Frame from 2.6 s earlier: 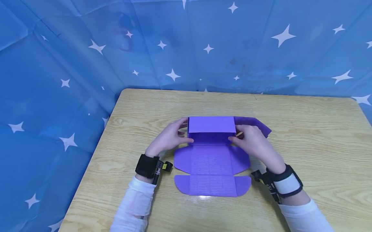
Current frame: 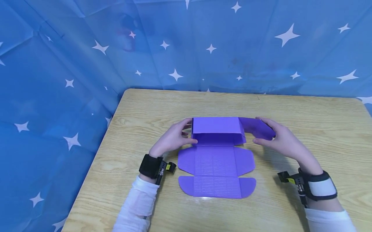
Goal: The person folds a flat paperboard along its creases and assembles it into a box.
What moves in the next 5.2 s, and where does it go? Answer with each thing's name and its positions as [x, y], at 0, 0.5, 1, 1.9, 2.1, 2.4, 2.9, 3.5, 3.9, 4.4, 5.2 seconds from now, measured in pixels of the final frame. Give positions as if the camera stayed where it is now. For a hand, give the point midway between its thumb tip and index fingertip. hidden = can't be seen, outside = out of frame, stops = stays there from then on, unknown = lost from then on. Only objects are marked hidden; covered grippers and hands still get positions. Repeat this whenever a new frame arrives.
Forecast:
right hand: [253, 128] [253, 145] [248, 149] [242, 150] [237, 149] [236, 142] [234, 131] [238, 128] [240, 128] [240, 129] [238, 133]

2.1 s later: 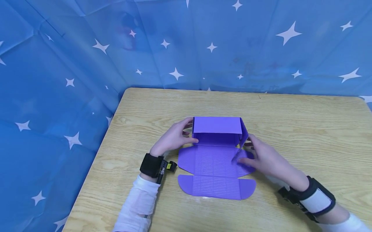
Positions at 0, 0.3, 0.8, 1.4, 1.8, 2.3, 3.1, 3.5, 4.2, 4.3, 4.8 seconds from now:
purple paperboard box: [216, 148] [217, 147] [218, 147] [220, 148] [221, 149] [222, 150] [221, 150] [221, 150] [217, 146] [216, 145] [215, 140]
right hand: [238, 148] [237, 141] [235, 130] [239, 127] [241, 127] [241, 128] [239, 133] [239, 135] [243, 133] [243, 135] [244, 140]

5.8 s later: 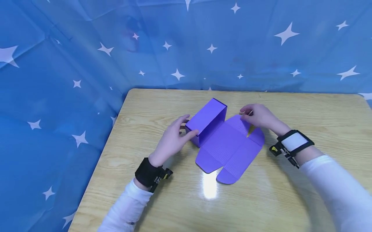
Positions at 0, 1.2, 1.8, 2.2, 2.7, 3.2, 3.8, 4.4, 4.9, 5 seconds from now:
left hand: [193, 121] [197, 123] [200, 109] [204, 112] [201, 117] [201, 120] [198, 133] [187, 121] [190, 122] [190, 122]
right hand: [240, 115] [247, 115] [258, 132] [253, 134] [262, 138] [262, 130] [246, 108] [252, 125] stops

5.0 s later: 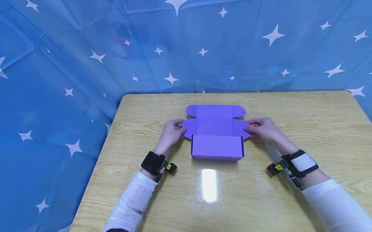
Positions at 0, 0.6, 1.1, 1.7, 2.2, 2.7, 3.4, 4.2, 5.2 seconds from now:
purple paperboard box: [216, 136] [218, 130] [218, 122] [216, 123] [216, 123] [214, 123] [214, 124] [215, 127] [215, 129]
left hand: [185, 124] [184, 114] [186, 111] [183, 111] [184, 111] [188, 111] [192, 112] [193, 117] [194, 118]
right hand: [244, 126] [248, 114] [247, 112] [247, 114] [244, 114] [243, 114] [239, 116] [237, 121] [237, 124]

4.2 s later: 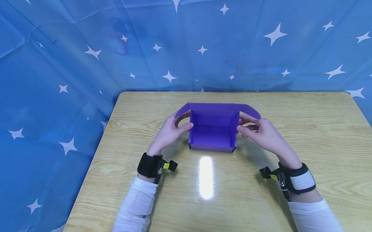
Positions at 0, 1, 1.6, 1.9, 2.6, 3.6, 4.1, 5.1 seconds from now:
purple paperboard box: [213, 128] [213, 129] [213, 129] [213, 130] [214, 130] [213, 132] [214, 134] [214, 137]
left hand: [191, 117] [192, 118] [187, 111] [186, 101] [198, 108] [201, 128] [204, 132] [206, 139]
right hand: [236, 122] [236, 125] [243, 116] [241, 103] [230, 110] [226, 128] [224, 131] [222, 142]

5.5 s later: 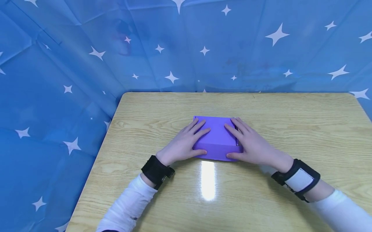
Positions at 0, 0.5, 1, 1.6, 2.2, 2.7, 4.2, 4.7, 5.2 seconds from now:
right hand: [225, 140] [225, 136] [225, 135] [228, 131] [229, 131] [232, 140] [236, 132] [245, 126] [250, 126]

